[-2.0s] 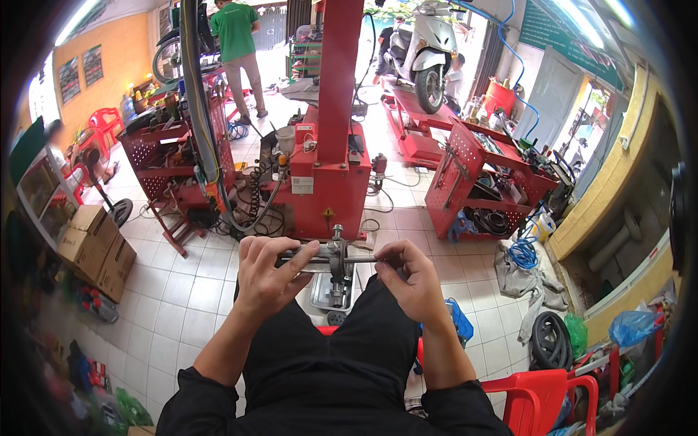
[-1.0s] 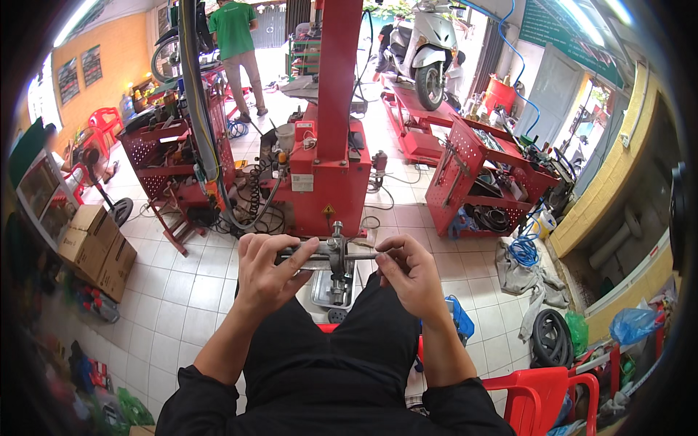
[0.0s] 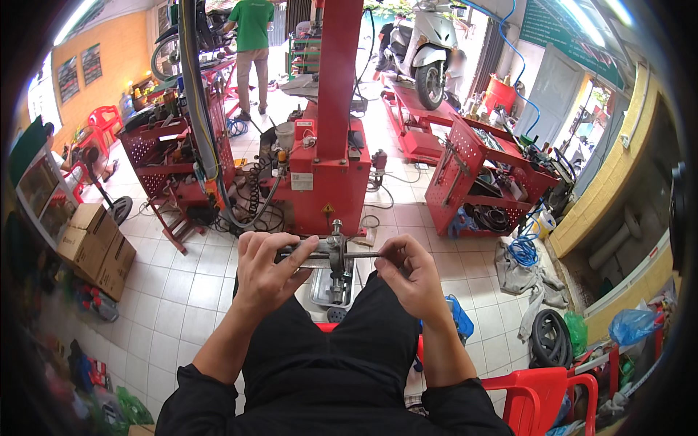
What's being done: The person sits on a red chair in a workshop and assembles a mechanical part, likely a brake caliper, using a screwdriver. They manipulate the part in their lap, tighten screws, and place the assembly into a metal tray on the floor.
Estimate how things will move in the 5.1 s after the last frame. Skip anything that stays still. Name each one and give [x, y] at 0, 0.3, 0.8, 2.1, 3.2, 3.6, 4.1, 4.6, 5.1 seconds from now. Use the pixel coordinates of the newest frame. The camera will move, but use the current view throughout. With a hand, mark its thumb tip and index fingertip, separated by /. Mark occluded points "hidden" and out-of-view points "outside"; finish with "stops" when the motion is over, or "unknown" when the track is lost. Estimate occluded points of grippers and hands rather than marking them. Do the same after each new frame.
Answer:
metal ring puller tool with bolts and central rod: [330, 254] [329, 255] [329, 253] [325, 251] [324, 252] [323, 251] [324, 251] [309, 238] [334, 262]
left hand: [306, 271]/[315, 242] [305, 271]/[314, 242] [302, 269]/[310, 242] [302, 268]/[309, 237] [302, 268]/[309, 237] [301, 267]/[308, 236] [301, 268]/[306, 234] [313, 262]/[316, 237] [330, 290]/[327, 247]
right hand: [379, 262]/[382, 255] [380, 261]/[384, 250] [375, 262]/[380, 254] [378, 258]/[381, 247] [377, 260]/[381, 244] [376, 259]/[376, 242] [381, 253]/[381, 243] [385, 253]/[373, 252] [380, 250]/[365, 274]

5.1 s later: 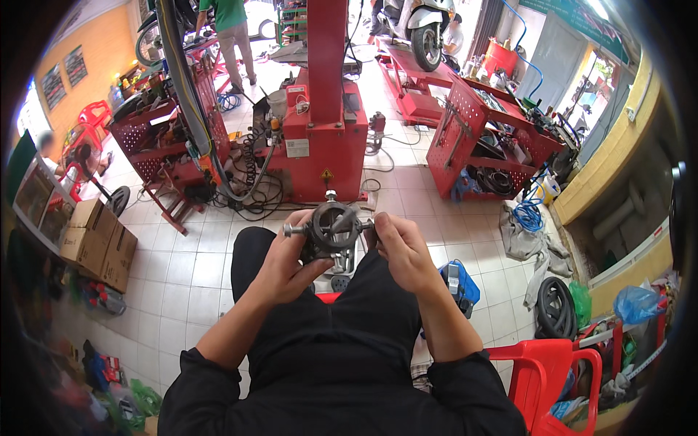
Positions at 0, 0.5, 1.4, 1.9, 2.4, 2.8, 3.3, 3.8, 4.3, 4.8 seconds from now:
metal ring puller tool with bolts and central rod: [330, 230] [331, 233] [327, 221] [333, 224] [332, 223] [320, 215] [318, 213] [325, 219] stops
left hand: [329, 262]/[322, 214] [330, 268]/[327, 222] [324, 257]/[328, 223] [329, 261]/[325, 228] [330, 259]/[323, 231] [318, 250]/[315, 221] [318, 248]/[317, 221] [325, 255]/[319, 230] stops
right hand: [380, 214]/[366, 242] [372, 223]/[372, 236] [371, 226]/[371, 219] [374, 219]/[369, 234] [366, 227]/[360, 225] [384, 218]/[370, 200] [373, 222]/[362, 224] [366, 234]/[361, 215] [364, 227]/[360, 214] [362, 231]/[359, 221]

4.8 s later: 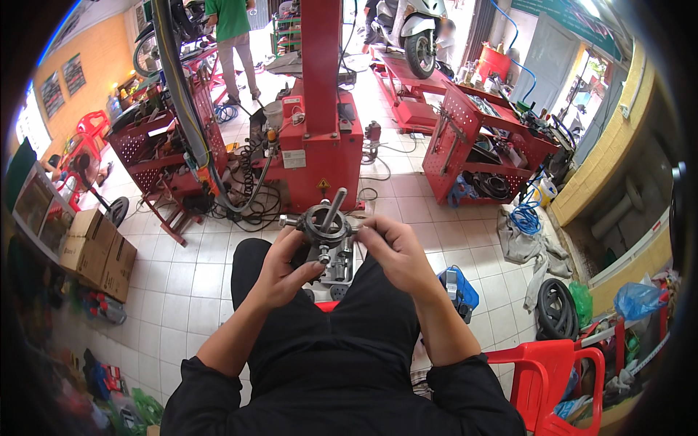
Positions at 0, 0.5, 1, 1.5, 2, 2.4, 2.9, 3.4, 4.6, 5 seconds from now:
metal ring puller tool with bolts and central rod: [324, 231] [325, 230] [331, 233] [330, 232] [336, 236] [348, 246] [343, 256] stops
left hand: [323, 265]/[317, 242] [324, 266]/[318, 240] [329, 269]/[324, 238] [329, 269]/[321, 238] [335, 274]/[319, 223] [323, 269]/[315, 223] [308, 259]/[303, 240] [309, 265]/[301, 239] [305, 262]/[300, 248] [300, 254]/[298, 247]
right hand: [358, 240]/[355, 230] [362, 231]/[352, 232] [365, 231]/[352, 238] [364, 234]/[358, 229] [328, 275]/[329, 226] [330, 272]/[337, 238] [329, 281]/[338, 244] stops

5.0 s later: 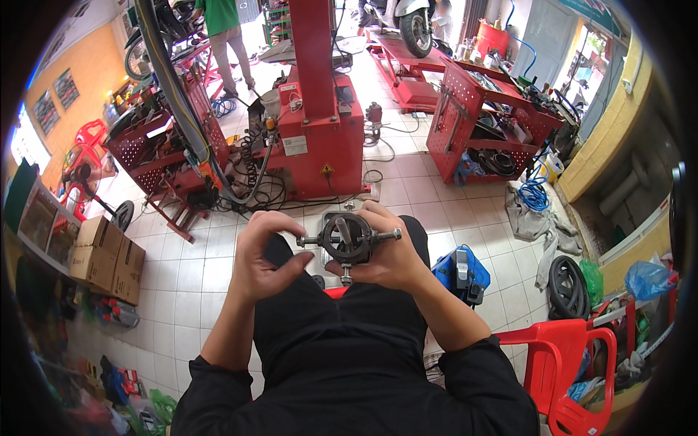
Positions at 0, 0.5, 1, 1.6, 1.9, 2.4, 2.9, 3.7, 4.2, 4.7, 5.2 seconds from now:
left hand: [301, 242]/[298, 235] [299, 241]/[298, 234] [294, 242]/[296, 235] [301, 247]/[302, 233] [301, 245]/[302, 229] [302, 248]/[302, 233] [290, 241]/[291, 233] [290, 230]/[295, 234] [285, 238]/[288, 230] [289, 239]/[290, 231] [297, 239]/[295, 232]

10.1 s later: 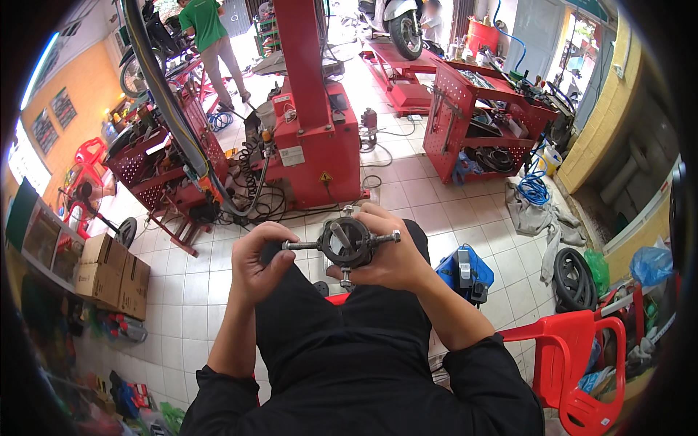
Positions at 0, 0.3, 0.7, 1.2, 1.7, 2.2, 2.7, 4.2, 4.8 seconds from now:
metal ring puller tool with bolts and central rod: [346, 242] [346, 242] [344, 244] [347, 243] [342, 243] [342, 246] [341, 247] [337, 246] [323, 252]
left hand: [295, 255]/[290, 236] [294, 252]/[285, 238] [290, 242]/[295, 246] [296, 251]/[290, 244] [297, 245]/[300, 244] [305, 257]/[300, 242] [308, 260]/[304, 247] [349, 287]/[323, 247] [340, 283]/[300, 249]
right hand: [337, 274]/[344, 235] [337, 274]/[344, 235] [334, 276]/[342, 239] [338, 275]/[341, 234] [334, 278]/[337, 236] [335, 281]/[336, 238] [334, 282]/[335, 240] [331, 276]/[332, 236] [358, 284]/[346, 230]

